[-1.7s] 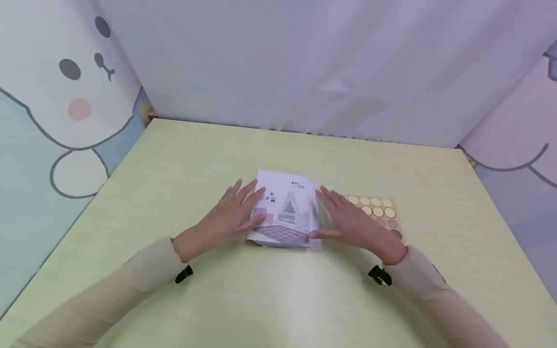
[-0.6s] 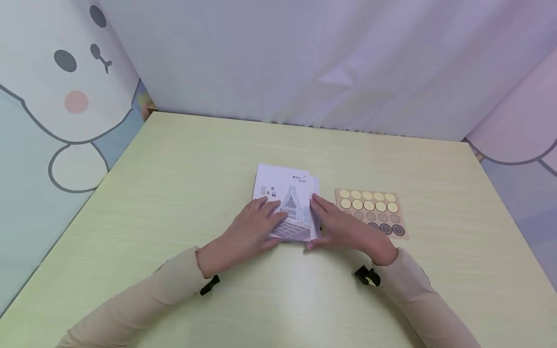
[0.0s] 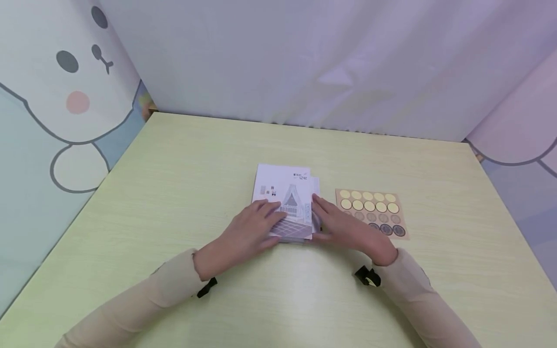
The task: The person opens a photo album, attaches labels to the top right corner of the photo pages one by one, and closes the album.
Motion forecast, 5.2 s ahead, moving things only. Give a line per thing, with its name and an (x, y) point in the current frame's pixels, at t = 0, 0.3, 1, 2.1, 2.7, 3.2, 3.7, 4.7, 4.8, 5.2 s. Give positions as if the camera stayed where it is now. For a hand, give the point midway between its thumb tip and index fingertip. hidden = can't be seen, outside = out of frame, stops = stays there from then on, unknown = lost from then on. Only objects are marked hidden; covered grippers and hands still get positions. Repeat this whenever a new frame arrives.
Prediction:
white photo album: (285, 203) (285, 202) (283, 203) (268, 203) (265, 203) (262, 203) (256, 201) stops
left hand: (283, 229) (282, 227) (266, 212) (225, 204) (220, 208) (214, 212) (196, 211) (195, 224) (196, 225) (203, 228)
right hand: (309, 222) (308, 220) (302, 221) (297, 220) stops

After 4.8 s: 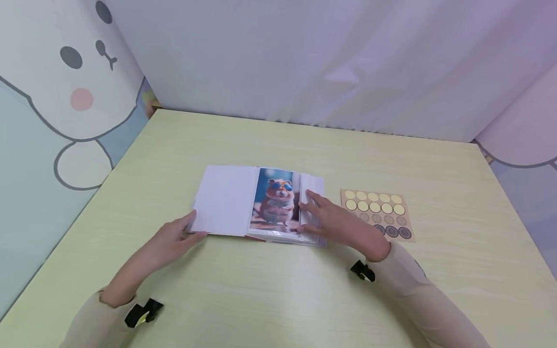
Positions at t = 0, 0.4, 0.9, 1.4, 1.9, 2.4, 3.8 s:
sheet of round labels: (377, 214) (377, 214) (377, 214) (377, 214) (377, 214) (377, 214) (371, 238)
left hand: (198, 225) (205, 227) (241, 217) (275, 222) (281, 229) stops
right hand: (301, 219) (301, 219) (301, 219) (301, 219) (301, 218) (321, 215) (358, 208)

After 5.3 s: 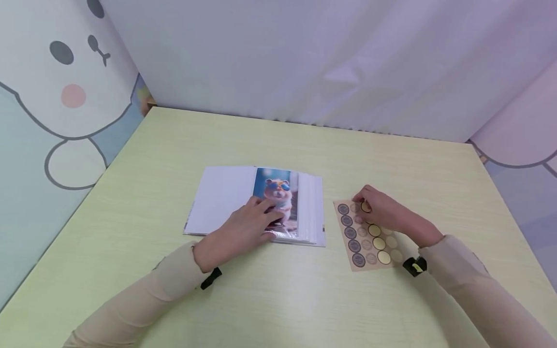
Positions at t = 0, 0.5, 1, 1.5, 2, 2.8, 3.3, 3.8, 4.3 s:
round brown label: (356, 208) (356, 208) (356, 208) (356, 208) (356, 207) (356, 208) (357, 201) (341, 186) (320, 178)
right hand: (359, 212) (359, 212) (360, 213) (360, 214) (359, 215) (362, 213) (360, 204) (342, 187) (325, 173)

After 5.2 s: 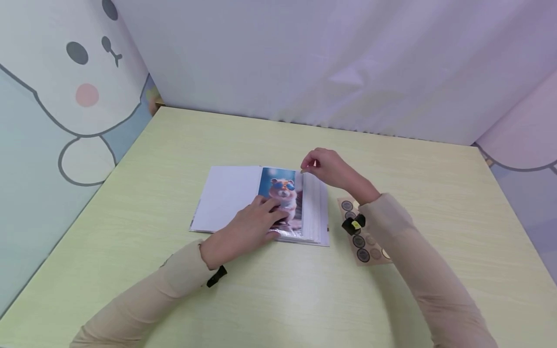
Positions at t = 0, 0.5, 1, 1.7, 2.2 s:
right hand: (305, 169) (299, 172) (295, 172) stops

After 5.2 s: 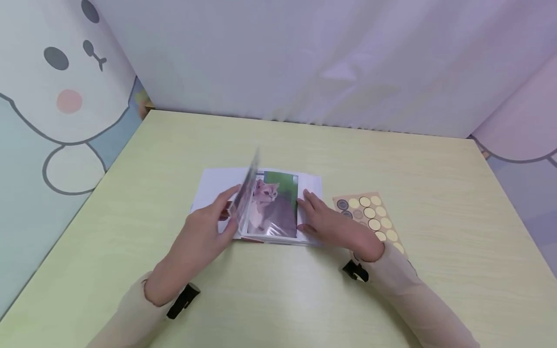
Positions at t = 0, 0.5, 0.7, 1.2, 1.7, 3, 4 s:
left hand: (236, 206) (199, 204) (192, 207) (195, 224) (199, 225) (278, 230) (278, 231)

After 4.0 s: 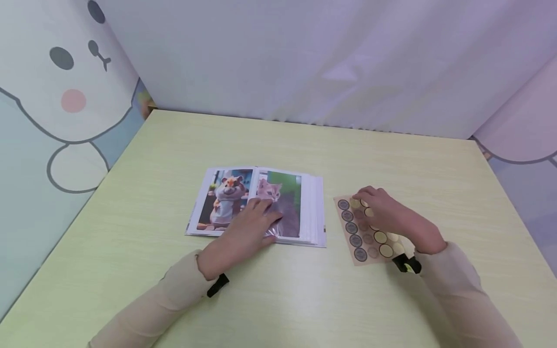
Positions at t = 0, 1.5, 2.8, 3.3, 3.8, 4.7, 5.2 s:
right hand: (358, 209) (362, 217) (361, 210) (362, 214) (363, 219) stops

